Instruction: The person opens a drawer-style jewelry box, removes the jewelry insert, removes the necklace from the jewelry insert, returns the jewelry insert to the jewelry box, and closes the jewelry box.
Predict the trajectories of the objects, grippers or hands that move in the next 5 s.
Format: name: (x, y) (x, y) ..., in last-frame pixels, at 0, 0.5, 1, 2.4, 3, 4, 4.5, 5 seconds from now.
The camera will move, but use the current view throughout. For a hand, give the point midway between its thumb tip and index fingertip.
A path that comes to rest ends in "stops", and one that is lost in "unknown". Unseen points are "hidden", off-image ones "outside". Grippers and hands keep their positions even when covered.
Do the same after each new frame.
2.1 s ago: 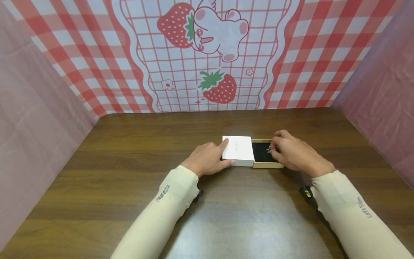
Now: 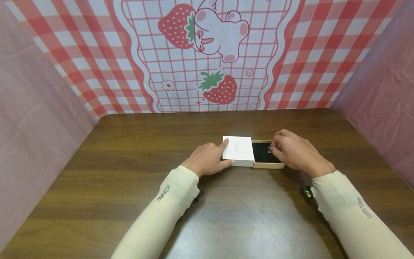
right hand: (275, 152) (275, 150) (274, 146) (273, 144) (273, 142) (274, 138) (276, 135) (277, 134)

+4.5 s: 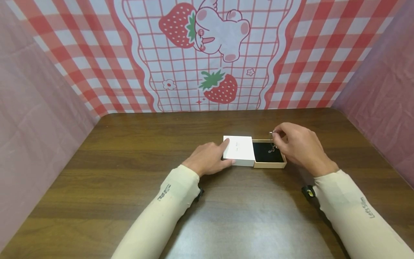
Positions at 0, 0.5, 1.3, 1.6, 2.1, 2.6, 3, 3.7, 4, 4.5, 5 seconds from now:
silver pendant necklace: (272, 142) (272, 142) (272, 141) (273, 141) (272, 140) (273, 140) (272, 138) (271, 139) (272, 139) (273, 137) (276, 135)
right hand: (277, 135) (278, 134) (278, 133) (279, 131) (280, 130) (281, 129) (282, 127) (283, 126) (284, 126) (285, 124) (289, 121)

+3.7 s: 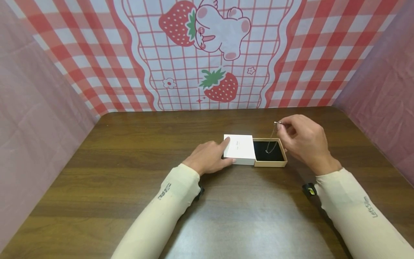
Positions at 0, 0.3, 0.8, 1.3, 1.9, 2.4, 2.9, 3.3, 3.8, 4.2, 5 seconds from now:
silver pendant necklace: (272, 137) (272, 137) (274, 136) (277, 134) (279, 133) (287, 130) (291, 126) (294, 126) stops
right hand: (284, 125) (285, 125) (286, 123) (290, 120) (294, 118) (301, 115) (305, 113) (308, 112) stops

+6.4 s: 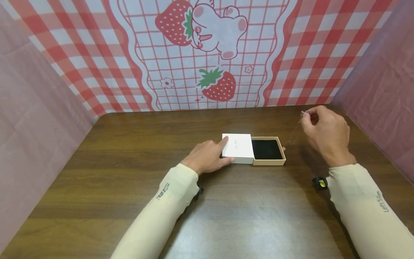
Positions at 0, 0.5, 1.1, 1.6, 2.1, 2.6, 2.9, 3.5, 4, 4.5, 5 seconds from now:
silver pendant necklace: (295, 129) (294, 130) (294, 133) (293, 134) (293, 135) (294, 136) (294, 137) stops
right hand: (310, 114) (309, 117) (307, 121) (304, 123) (304, 124) (303, 125) (302, 126) (302, 127) (302, 127) (302, 128) (301, 131)

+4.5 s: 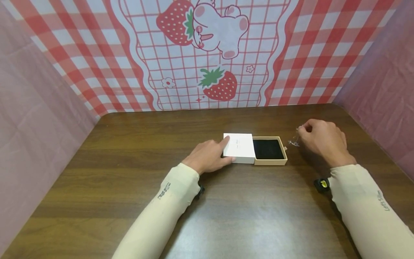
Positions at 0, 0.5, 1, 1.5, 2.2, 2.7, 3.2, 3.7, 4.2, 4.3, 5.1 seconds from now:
right hand: (303, 128) (303, 131) (303, 133) (303, 138) (304, 142) stops

